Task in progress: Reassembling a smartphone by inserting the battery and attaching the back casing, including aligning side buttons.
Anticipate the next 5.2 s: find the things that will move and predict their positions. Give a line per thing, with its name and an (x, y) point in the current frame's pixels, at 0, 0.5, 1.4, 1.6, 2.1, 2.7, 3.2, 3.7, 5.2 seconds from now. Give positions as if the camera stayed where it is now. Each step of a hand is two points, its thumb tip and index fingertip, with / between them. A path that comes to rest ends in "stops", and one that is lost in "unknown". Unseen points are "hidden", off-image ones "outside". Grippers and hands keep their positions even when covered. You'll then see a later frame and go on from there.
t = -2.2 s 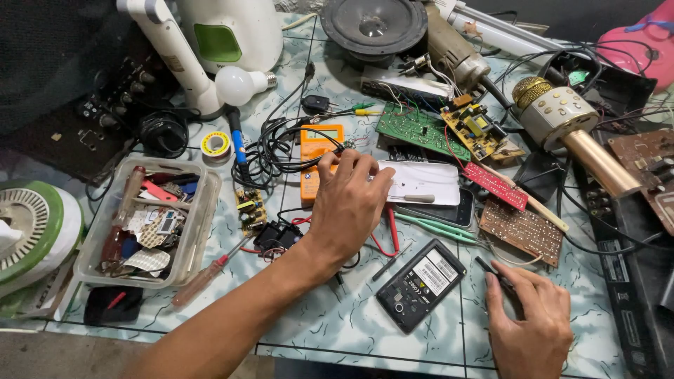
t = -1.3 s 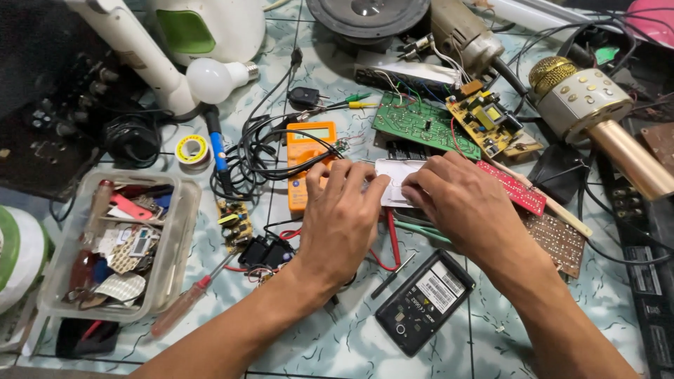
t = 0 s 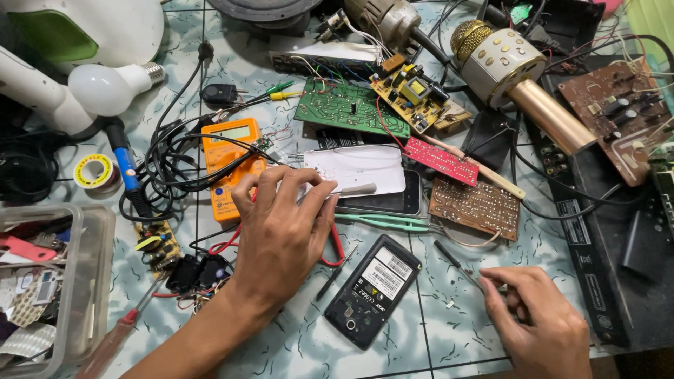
tiny metallic side button: hidden hidden (350, 215) (352, 223) (351, 229) (356, 232) (355, 237) (355, 236) (355, 230)
left hand: (336, 198)/(335, 187) (364, 228)/(361, 212) (334, 216)/(335, 206) (334, 219)/(342, 215) (338, 225)/(345, 226) (342, 225)/(351, 226) (342, 227)/(351, 229) (342, 226)/(352, 229) (342, 224)/(349, 224)
right hand: (486, 285)/(483, 270) (477, 273)/(474, 268) (363, 229)/(375, 204) (357, 227)/(363, 207) (355, 240)/(358, 218) (358, 242)/(364, 220) (364, 247)/(364, 222) (364, 246)/(361, 223) (364, 244)/(365, 219)

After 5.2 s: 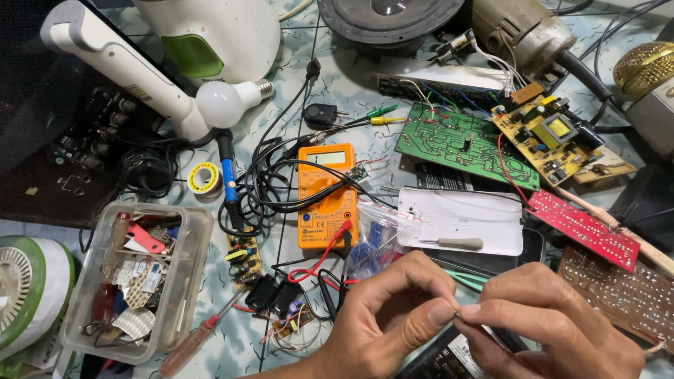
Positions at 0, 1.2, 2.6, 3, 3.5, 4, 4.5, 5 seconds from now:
left hand: (444, 308)/(451, 305) (445, 313)/(450, 296) (443, 309)/(449, 296) (443, 311)/(449, 291) (441, 309)/(443, 298) stops
right hand: (463, 327)/(471, 302) (455, 312)/(470, 296) (457, 311)/(469, 294) (457, 315)/(470, 294) (457, 313)/(466, 295) (450, 315)/(463, 295) (461, 320)/(468, 299) (455, 314)/(469, 297)

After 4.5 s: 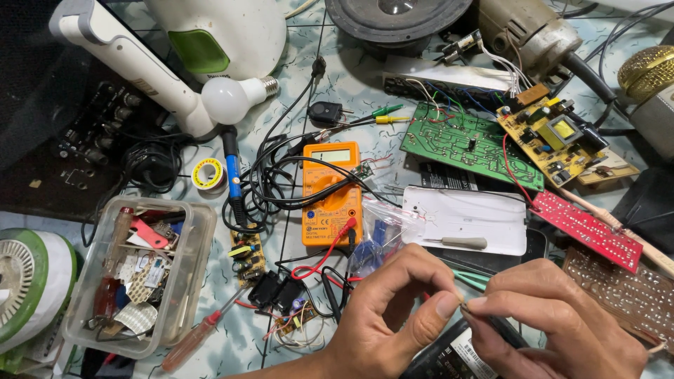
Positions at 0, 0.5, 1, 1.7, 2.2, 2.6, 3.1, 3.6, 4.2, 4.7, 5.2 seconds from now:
right hand: (468, 317)/(476, 296) (463, 311)/(477, 295) (466, 303)/(476, 289) (463, 304)/(469, 292) (465, 307)/(471, 295) (468, 312)/(468, 297) (466, 311)/(467, 297) (454, 306)/(472, 292) (454, 301)/(472, 290) (456, 307)/(470, 291) (468, 316)/(472, 288)

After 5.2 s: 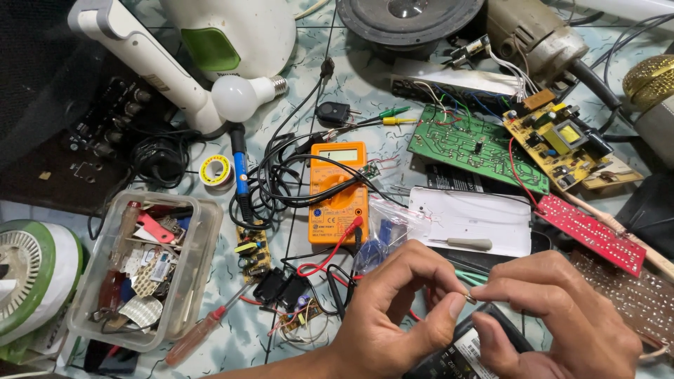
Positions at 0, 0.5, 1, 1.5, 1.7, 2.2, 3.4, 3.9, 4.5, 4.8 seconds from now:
tiny metallic side button: (470, 299) (474, 302) (469, 294) (502, 265) (508, 253) (516, 243) hidden hidden hidden hidden
left hand: (459, 302)/(459, 291) (459, 302)/(461, 292) (462, 299)/(460, 292) (439, 260)/(443, 228) (442, 260)/(438, 209) (439, 259)/(439, 242) (447, 266)/(431, 255) stops
right hand: (476, 314)/(480, 287) (468, 302)/(485, 277) (463, 298)/(482, 287) (505, 264)/(516, 260) (509, 259)/(524, 257) (519, 249)/(536, 248) (487, 247)/(484, 228) (472, 252)/(472, 234) stops

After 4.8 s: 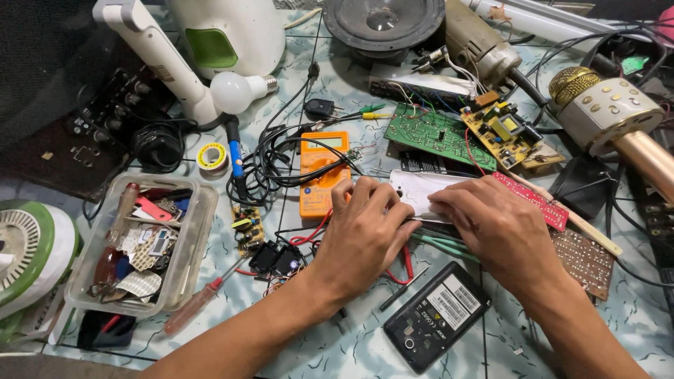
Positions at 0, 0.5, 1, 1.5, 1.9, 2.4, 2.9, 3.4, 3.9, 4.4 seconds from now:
left hand: (418, 223)/(406, 218) (417, 225)/(402, 219) (416, 226)/(402, 219) (414, 225)/(401, 220) (414, 224)/(403, 219) (416, 225)/(404, 220) (435, 228)/(432, 213) (435, 225)/(426, 213) (435, 223)/(424, 214) (432, 220)/(424, 212)
right hand: (436, 210)/(435, 197) (547, 250)/(553, 237) (568, 311)/(568, 307) (511, 290)/(520, 267) (434, 215)/(443, 208) (437, 214)/(449, 207) (439, 219)/(441, 213) (439, 219)/(438, 218) (441, 219)/(438, 220) (439, 219)/(438, 214)

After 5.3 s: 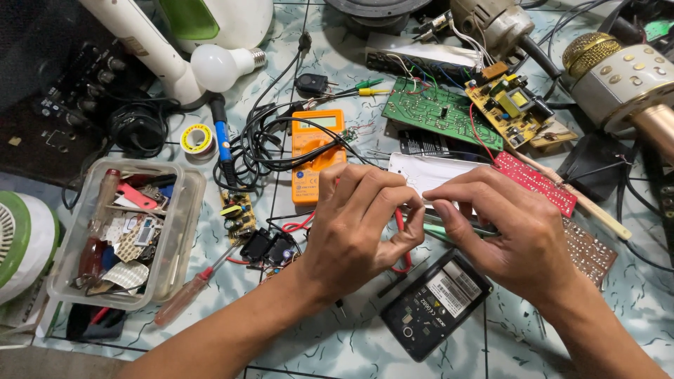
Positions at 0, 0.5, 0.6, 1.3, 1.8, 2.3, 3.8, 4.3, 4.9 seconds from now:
tiny metallic side button: (424, 200) (424, 211) (423, 213) (435, 219) (431, 223) (431, 221) (446, 215) hidden hidden
left hand: (420, 197)/(415, 201) (414, 215)/(409, 209) (418, 214)/(409, 212) (430, 229)/(428, 215) (426, 227)/(428, 216) (427, 222)/(427, 217) (433, 223)/(437, 211) (433, 223)/(434, 211) (418, 204)/(422, 194)
right hand: (438, 209)/(431, 196) (434, 219)/(433, 203) (431, 220)/(430, 206) (444, 226)/(439, 219) (442, 236)/(440, 221) (439, 231)/(444, 215) (447, 211)/(463, 209) (453, 208)/(467, 212) (453, 203)/(462, 202)

